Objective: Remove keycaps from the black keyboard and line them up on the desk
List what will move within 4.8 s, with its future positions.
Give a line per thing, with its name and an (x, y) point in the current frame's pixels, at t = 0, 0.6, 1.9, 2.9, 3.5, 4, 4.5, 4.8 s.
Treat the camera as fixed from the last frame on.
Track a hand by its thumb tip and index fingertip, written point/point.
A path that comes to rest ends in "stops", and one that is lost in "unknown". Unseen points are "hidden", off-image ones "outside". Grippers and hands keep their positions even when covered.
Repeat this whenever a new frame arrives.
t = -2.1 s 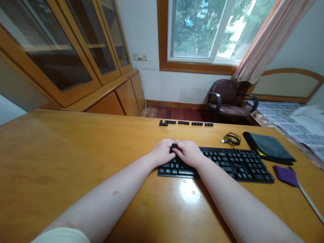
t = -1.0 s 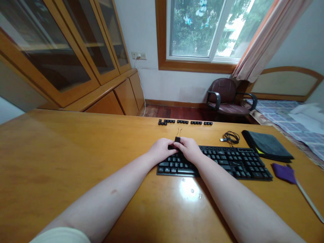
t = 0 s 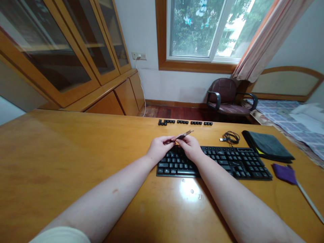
wire keycap puller with black handle: (181, 137) (184, 138) (177, 140) (178, 114) (171, 120) stops
black keycap: (168, 142) (171, 141) (168, 136) (174, 119) (169, 124) stops
left hand: (175, 143)/(176, 138) (174, 139)/(172, 139) (172, 140)/(169, 131) (162, 138)/(164, 138) (155, 124)/(155, 123) stops
right hand: (176, 140)/(173, 140) (178, 140)/(174, 140) (174, 142)/(170, 138) (174, 120)/(173, 117) (170, 126)/(171, 124) (172, 125)/(172, 124) (171, 125)/(172, 127) (171, 125)/(172, 126)

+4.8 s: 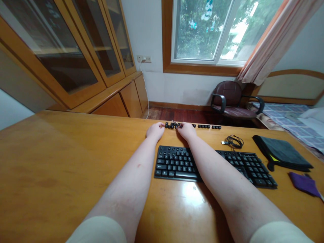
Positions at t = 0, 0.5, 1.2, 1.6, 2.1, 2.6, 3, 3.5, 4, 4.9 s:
wire keycap puller with black handle: (179, 124) (179, 124) (178, 125) (179, 125) (179, 125) (179, 125) (179, 125) (191, 113) (185, 139) (182, 141)
left hand: (164, 127)/(165, 126) (163, 127)/(164, 126) (162, 127)/(164, 125) (163, 127)/(164, 125) (163, 127)/(164, 125) (162, 127)/(164, 125) (162, 127)/(163, 125) (162, 127)/(163, 126) (162, 126)/(163, 126) (171, 148)/(176, 148)
right hand: (178, 128)/(179, 129) (178, 128)/(179, 128) (178, 128)/(179, 128) (178, 129)/(178, 128) (177, 129)/(178, 129) (177, 129)/(178, 127) (177, 129)/(178, 127) (189, 117)/(183, 117) (182, 142)/(181, 138) (180, 144)/(178, 142)

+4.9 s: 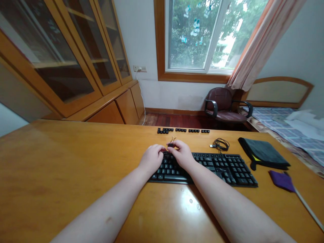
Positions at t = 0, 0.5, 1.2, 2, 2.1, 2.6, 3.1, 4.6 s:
wire keycap puller with black handle: (171, 145) (169, 149) (177, 143) (176, 144) (175, 144) (177, 143) (179, 143) (173, 130)
black keycap: hidden hidden (169, 153) (165, 152) (163, 152) (166, 149) (164, 147) (170, 133)
left hand: (161, 152)/(166, 152) (166, 159)/(169, 154) (171, 158)/(170, 155) (169, 154)/(171, 153) (169, 153)/(170, 153) (168, 149)/(169, 150) (164, 146)/(167, 143) (164, 146)/(162, 138)
right hand: (168, 148)/(167, 146) (167, 151)/(166, 150) (173, 143)/(173, 146) (172, 146)/(170, 146) (171, 147)/(170, 147) (173, 146)/(172, 145) (177, 145)/(173, 145) (171, 133)/(171, 131)

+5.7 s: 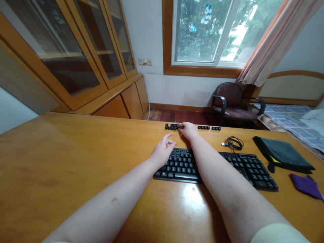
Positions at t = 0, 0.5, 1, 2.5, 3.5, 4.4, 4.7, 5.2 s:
wire keycap puller with black handle: (181, 126) (182, 125) (182, 125) (200, 112) (187, 141) (186, 144) (190, 141) (190, 142)
left hand: (174, 143)/(172, 134) (174, 143)/(172, 134) (174, 143)/(172, 135) (176, 146)/(175, 138) (182, 157)/(182, 151) (183, 156)/(182, 153) (184, 153)/(182, 152) (181, 152)/(183, 149)
right hand: (180, 129)/(179, 127) (180, 129)/(179, 127) (180, 129)/(179, 127) (197, 114)/(192, 112) (185, 143)/(187, 148) (183, 147)/(184, 152) (187, 141)/(186, 147) (187, 145)/(183, 147)

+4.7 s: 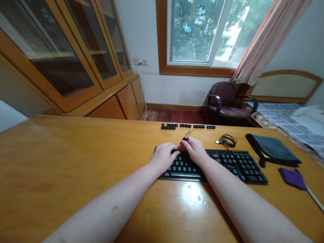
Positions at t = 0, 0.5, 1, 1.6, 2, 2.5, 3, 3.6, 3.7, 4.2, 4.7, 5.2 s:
wire keycap puller with black handle: (185, 140) (185, 141) (186, 141) (188, 143) (188, 144) (183, 144) (192, 133) (181, 127) stops
black keycap: (177, 151) (174, 148) (174, 146) (175, 147) (174, 143) (176, 145) (183, 134) (178, 130) stops
left hand: (179, 152)/(178, 151) (177, 151)/(178, 148) (175, 145)/(178, 147) (176, 146)/(177, 147) (174, 142)/(175, 143) (175, 147)/(176, 140) (174, 145)/(175, 140) (173, 145)/(175, 142) stops
right hand: (182, 141)/(181, 146) (182, 144)/(179, 146) (183, 144)/(177, 145) (184, 146)/(178, 146) (185, 146)/(181, 148) (180, 147)/(176, 141) (183, 137)/(183, 134) (180, 131)/(180, 129) (179, 130)/(180, 129) (179, 130)/(179, 128) stops

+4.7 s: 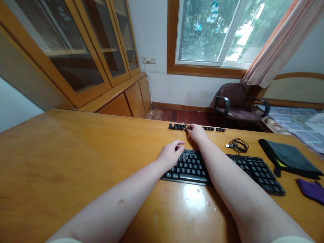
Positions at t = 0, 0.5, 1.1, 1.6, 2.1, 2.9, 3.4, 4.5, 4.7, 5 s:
wire keycap puller with black handle: (188, 126) (188, 126) (188, 126) (188, 126) (187, 126) (187, 126) (227, 113) (195, 147) (194, 149) (204, 141)
left hand: (183, 147)/(185, 144) (184, 148)/(185, 144) (184, 148)/(185, 145) (183, 148)/(185, 145) (184, 148)/(185, 145) (184, 148)/(185, 145) (185, 150)/(185, 146) (194, 160)/(191, 155) (192, 157)/(192, 155) (195, 157)/(193, 155)
right hand: (188, 129)/(188, 129) (187, 128)/(187, 128) (188, 128)/(187, 128) (188, 128)/(187, 128) (187, 128)/(187, 128) (187, 128)/(187, 127) (224, 120)/(214, 116) (193, 150)/(194, 153) (192, 153)/(192, 156) (198, 145)/(195, 148)

